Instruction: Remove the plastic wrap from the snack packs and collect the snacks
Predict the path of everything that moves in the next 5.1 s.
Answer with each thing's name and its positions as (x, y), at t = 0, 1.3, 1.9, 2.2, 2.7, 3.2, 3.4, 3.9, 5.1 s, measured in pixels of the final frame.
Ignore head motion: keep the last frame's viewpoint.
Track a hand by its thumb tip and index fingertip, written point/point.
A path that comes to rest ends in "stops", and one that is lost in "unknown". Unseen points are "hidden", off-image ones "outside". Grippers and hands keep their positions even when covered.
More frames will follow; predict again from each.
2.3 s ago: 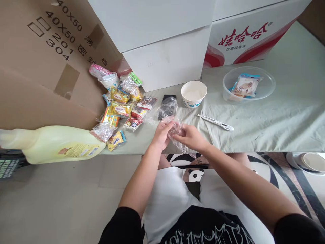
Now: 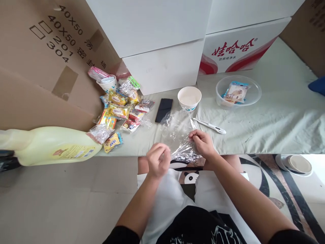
clear plastic wrap: (180, 136) (183, 139) (183, 142) (183, 133) (182, 136) (180, 149) (175, 151) (175, 158) (171, 152)
left hand: (169, 148)/(172, 158) (179, 132)/(180, 127) (181, 136)/(182, 130) (179, 136)/(178, 124) (171, 134)/(173, 133) (168, 136)/(168, 140) (167, 138)/(165, 142) (173, 155)/(169, 147) (174, 147)/(172, 145)
right hand: (192, 137)/(189, 138) (192, 135)/(190, 126) (193, 135)/(189, 132) (193, 138)/(190, 129) (192, 133)/(190, 133) (190, 137)/(188, 136) (187, 141)/(192, 146) (174, 146)/(184, 151) (182, 148)/(179, 153)

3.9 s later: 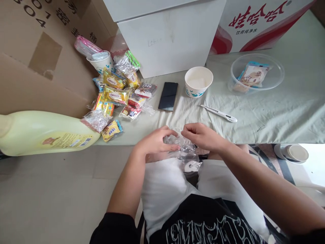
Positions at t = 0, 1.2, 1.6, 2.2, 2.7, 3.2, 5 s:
clear plastic wrap: (182, 146) (178, 141) (181, 140) (187, 139) (185, 137) (184, 136) (173, 103)
left hand: (180, 143)/(175, 136) (182, 135)/(178, 134) (180, 138)/(177, 139) (181, 137)/(174, 141) (179, 134)/(178, 134) (174, 122)/(178, 129) (175, 105)/(170, 105)
right hand: (182, 134)/(193, 139) (193, 136)/(187, 141) (197, 131)/(195, 133) (186, 139)/(189, 139) (192, 133)/(191, 129) (195, 124)/(194, 133) (194, 126)/(194, 128)

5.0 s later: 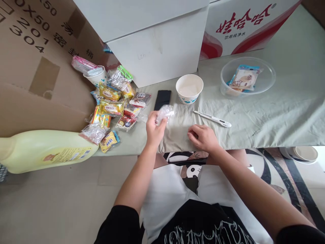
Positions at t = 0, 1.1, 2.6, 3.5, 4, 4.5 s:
clear plastic wrap: (165, 113) (191, 86) stops
yellow and blue snack pack: (109, 140) (109, 140) (119, 138) (173, 126) (168, 131) (175, 129)
white utility knife: (213, 119) (213, 119) (213, 119) (213, 119) (209, 118) (189, 138)
right hand: (188, 134)/(189, 136) (190, 132)/(190, 136) (189, 134)/(192, 138) (192, 133)/(191, 136) (209, 122)/(210, 118) (188, 139)/(184, 139)

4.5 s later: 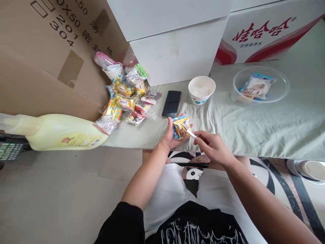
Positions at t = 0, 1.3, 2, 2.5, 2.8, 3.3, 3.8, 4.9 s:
yellow and blue snack pack: (182, 127) (184, 128) (184, 129) (184, 138) (187, 137) stops
white utility knife: (196, 137) (195, 138) (220, 125) (218, 120) stops
left hand: (170, 116)/(183, 113) (176, 117)/(186, 115) (174, 116)/(184, 114) (182, 122)/(196, 125) (185, 126)/(198, 123) (187, 125)/(200, 125) (187, 125)/(200, 126) (187, 124)/(198, 124)
right hand: (195, 138)/(190, 138) (191, 138)/(192, 145) (217, 130)/(214, 132) (191, 140)/(185, 131) (194, 139)/(191, 133) (197, 135)/(196, 137) (199, 135)/(195, 135) (192, 135)/(192, 134)

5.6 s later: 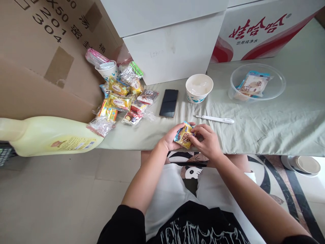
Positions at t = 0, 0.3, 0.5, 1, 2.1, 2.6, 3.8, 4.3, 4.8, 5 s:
left hand: (186, 124)/(196, 123) (185, 124)/(195, 122) (186, 124)/(195, 122) (185, 124)/(195, 122) (186, 124)/(195, 122) (185, 124)/(195, 122) (184, 133)/(196, 123) (185, 130)/(192, 128) (177, 124)/(192, 126) (178, 127)/(194, 129)
right hand: (189, 134)/(190, 134) (189, 131)/(189, 133) (193, 130)/(191, 134) (193, 133)/(192, 135) (192, 131)/(191, 135) (191, 132)/(193, 138) (194, 131)/(194, 127) (196, 133)/(196, 130) (197, 132)/(196, 129) (205, 124)/(203, 121)

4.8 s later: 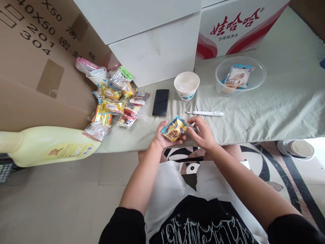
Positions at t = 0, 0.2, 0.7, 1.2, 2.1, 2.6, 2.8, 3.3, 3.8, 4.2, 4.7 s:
yellow and blue snack pack: (175, 129) (175, 132) (171, 132) (176, 126) (169, 123) (174, 126) (173, 127) (176, 124) (178, 124) (179, 124) (181, 125)
white utility knife: (205, 113) (205, 113) (205, 115) (205, 116) (181, 146) (208, 119) (198, 122) (197, 127) (193, 134) (185, 132) (192, 135)
left hand: (169, 122)/(184, 122) (169, 125)/(186, 125) (167, 120)/(181, 122) (168, 119)/(184, 118) (168, 119)/(169, 110) (169, 122)/(174, 113) (172, 123)/(173, 115) (171, 122)/(171, 113) (173, 121)/(172, 114) (173, 122)/(173, 114) (176, 124)/(176, 116)
right hand: (187, 127)/(186, 125) (195, 119)/(193, 116) (201, 119)/(198, 117) (202, 117)/(198, 115) (182, 148)/(181, 153) (207, 122)/(201, 113) (199, 125)/(193, 116) (194, 131)/(187, 121) (190, 133)/(184, 124) (184, 135)/(178, 126) (191, 138)/(184, 131)

